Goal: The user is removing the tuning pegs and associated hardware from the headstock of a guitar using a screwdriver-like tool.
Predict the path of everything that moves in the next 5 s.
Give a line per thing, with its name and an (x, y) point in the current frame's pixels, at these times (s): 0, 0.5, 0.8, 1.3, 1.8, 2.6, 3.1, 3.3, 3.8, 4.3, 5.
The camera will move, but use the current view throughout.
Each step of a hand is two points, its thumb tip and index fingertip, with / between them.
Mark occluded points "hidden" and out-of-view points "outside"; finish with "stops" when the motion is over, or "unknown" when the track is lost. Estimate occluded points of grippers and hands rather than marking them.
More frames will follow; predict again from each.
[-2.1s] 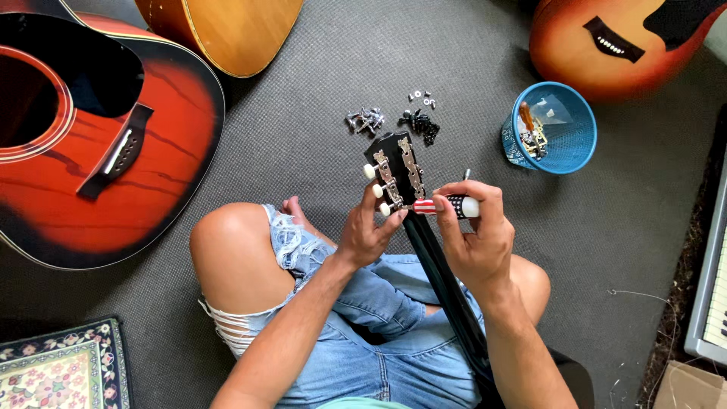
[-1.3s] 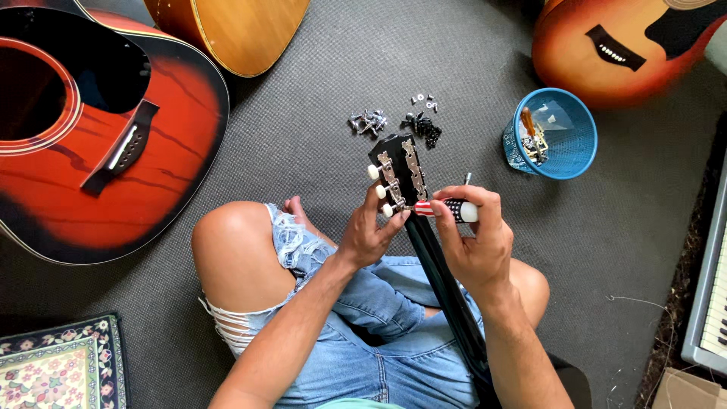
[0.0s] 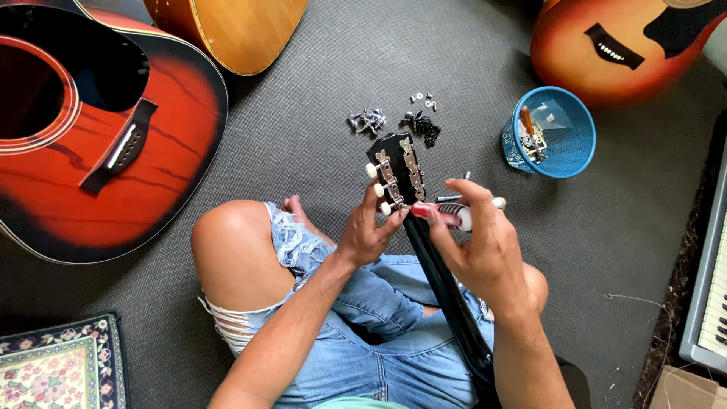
stars-and-stripes screwdriver: (443, 214) (444, 213) (445, 211) (445, 211) (459, 201) (423, 214) stops
right hand: (433, 217)/(450, 185) (429, 216)/(453, 179) (429, 217)/(454, 183) (439, 218)/(457, 184) (456, 202)/(480, 177) (404, 210)/(406, 205) (404, 209)/(409, 207) stops

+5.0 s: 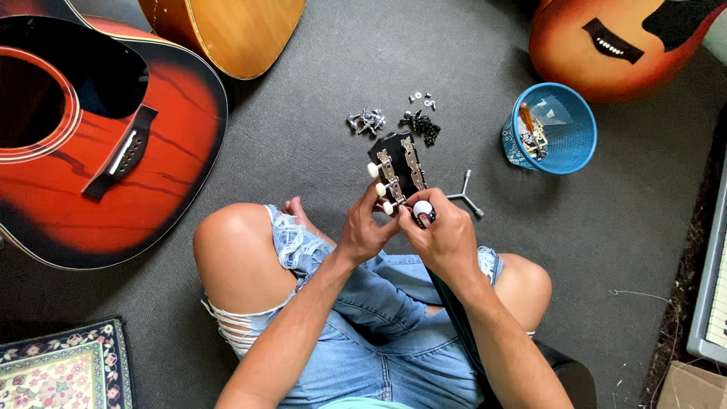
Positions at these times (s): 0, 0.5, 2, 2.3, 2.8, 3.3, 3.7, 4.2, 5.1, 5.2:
stars-and-stripes screwdriver: (424, 212) (457, 199) (456, 175) (444, 176) (440, 174) (438, 170) (449, 175) (441, 229) (429, 227) (427, 227)
left hand: (404, 212)/(390, 175) (407, 213)/(388, 179) (404, 212)/(387, 187) (405, 211)/(391, 191) (408, 210)/(392, 191) (409, 211)/(393, 193) (411, 209)/(395, 193) (408, 214)/(390, 182) (389, 203)/(395, 194) (391, 204)/(394, 198)
right hand: (401, 208)/(411, 204) (430, 202)/(439, 197) (445, 177)/(448, 172) (435, 182)/(437, 176) (429, 178)/(430, 171) (435, 177)/(430, 166) (436, 183)/(435, 168) (413, 229)/(413, 210) (404, 225)/(401, 205) (404, 225)/(400, 205)

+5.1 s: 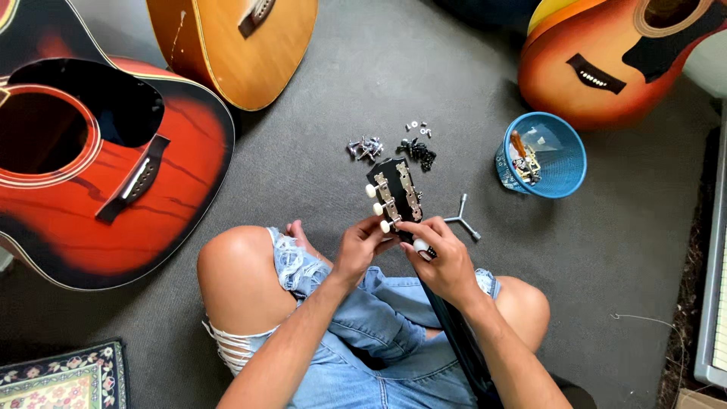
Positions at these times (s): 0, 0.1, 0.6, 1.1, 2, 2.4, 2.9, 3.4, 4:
stars-and-stripes screwdriver: (424, 248) (423, 247) (419, 248) (427, 234) (474, 191) (427, 197) (426, 199) (418, 202) (419, 200)
black guitar: (443, 307) (443, 307) (443, 310) (440, 305) (443, 309) (436, 303) (431, 298) stops
left hand: (387, 225)/(393, 216) (389, 226)/(392, 220) (354, 206)/(361, 199) (390, 223)/(396, 217) (372, 223)/(369, 199) stops
right hand: (401, 245)/(397, 226) (400, 245)/(396, 226) (399, 244)/(394, 226) (401, 227)/(401, 220) (452, 191)/(455, 187) (420, 203)/(420, 198) (420, 206)/(419, 199) (415, 206)/(417, 201) (412, 203)/(415, 199)

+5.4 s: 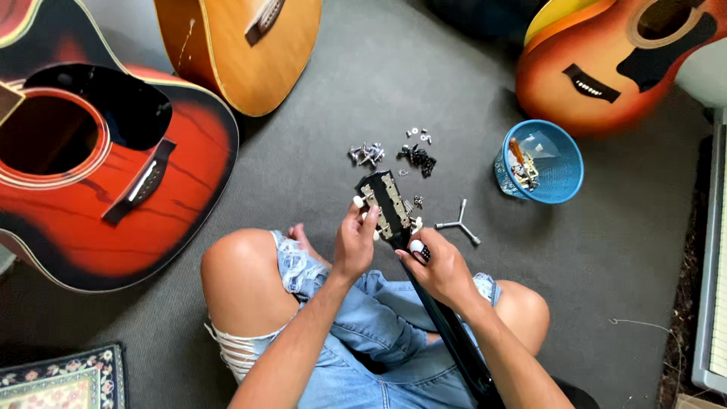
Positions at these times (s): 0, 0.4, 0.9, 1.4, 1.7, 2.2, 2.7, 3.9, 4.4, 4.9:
stars-and-stripes screwdriver: (419, 250) (448, 214) (427, 207) (432, 212) (428, 215) (428, 215) (430, 214) (434, 214) (436, 217) (414, 223)
black guitar: (438, 310) (435, 305) (433, 301) (433, 298) (431, 297) (432, 297) (434, 297) (437, 300) stops
left hand: (373, 210)/(377, 204) (369, 205)/(375, 200) (372, 204)/(380, 199) (375, 203)/(379, 197) (377, 201)/(383, 200) (376, 199)/(384, 197) (375, 207)/(378, 179) (387, 220)/(386, 200) stops
right hand: (400, 254)/(411, 245) (431, 224)/(441, 193) (421, 209)/(435, 192) (430, 212)/(442, 201) (425, 215)/(435, 205) (425, 214)/(435, 204) (426, 214)/(437, 203) (429, 214)/(447, 201) (427, 216)/(458, 207) (399, 231)/(416, 210)

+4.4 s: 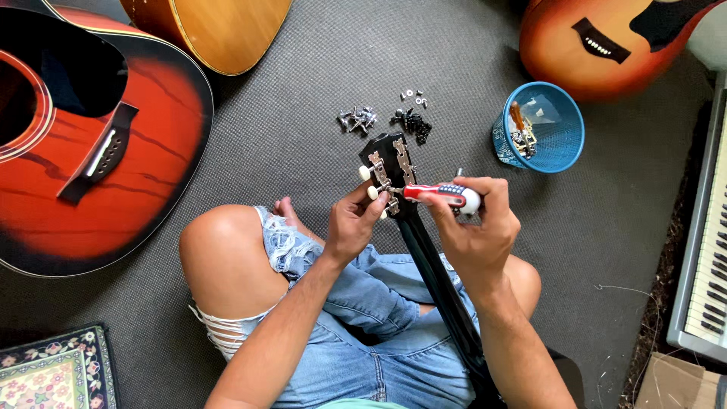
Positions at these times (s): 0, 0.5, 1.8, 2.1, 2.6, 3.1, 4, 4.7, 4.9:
stars-and-stripes screwdriver: (441, 197) (416, 203) (413, 197) (412, 201) (404, 198) (396, 201) (384, 197) (395, 201) (403, 205)
left hand: (382, 197)/(381, 176) (380, 195)/(379, 174) (379, 198)/(388, 196) (379, 199)/(387, 190) (385, 194)/(389, 176) (379, 197)/(380, 180) (381, 194)/(383, 180) (380, 195)/(381, 178) (372, 198)/(375, 183)
right hand: (430, 195)/(465, 185) (399, 212)/(419, 189) (406, 193)/(419, 184) (404, 205)/(415, 189) (399, 205)/(404, 191) (396, 211)/(393, 200) (386, 207)/(388, 196) (390, 211)/(397, 196) (396, 222)/(397, 202)

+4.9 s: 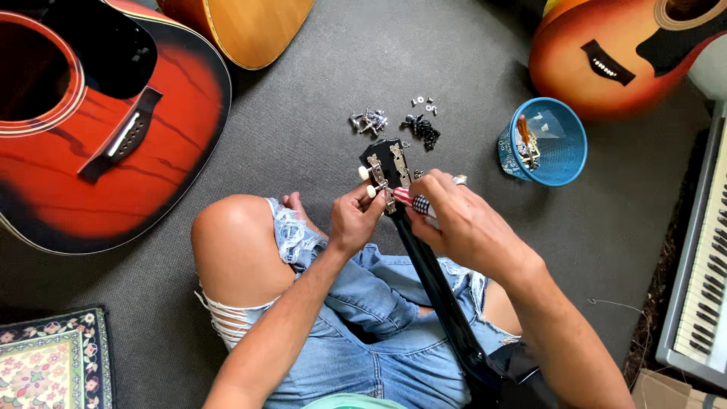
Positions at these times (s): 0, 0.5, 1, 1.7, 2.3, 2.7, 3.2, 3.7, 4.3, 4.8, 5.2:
left hand: (382, 195)/(385, 181) (385, 194)/(390, 197) (392, 191)/(395, 195) (389, 195)/(394, 190) (385, 191)/(378, 214) (388, 197)/(390, 205) (388, 196)/(390, 184) (390, 197)/(391, 179) stops
right hand: (407, 218)/(410, 198) (400, 209)/(409, 198) (408, 203)/(423, 188) (414, 211)/(419, 195) (410, 213)/(417, 208) (402, 215)/(409, 204) (407, 208)/(423, 174) (408, 192)/(421, 170) (411, 194)/(418, 166) (418, 207)/(428, 161) (408, 199)/(432, 159)

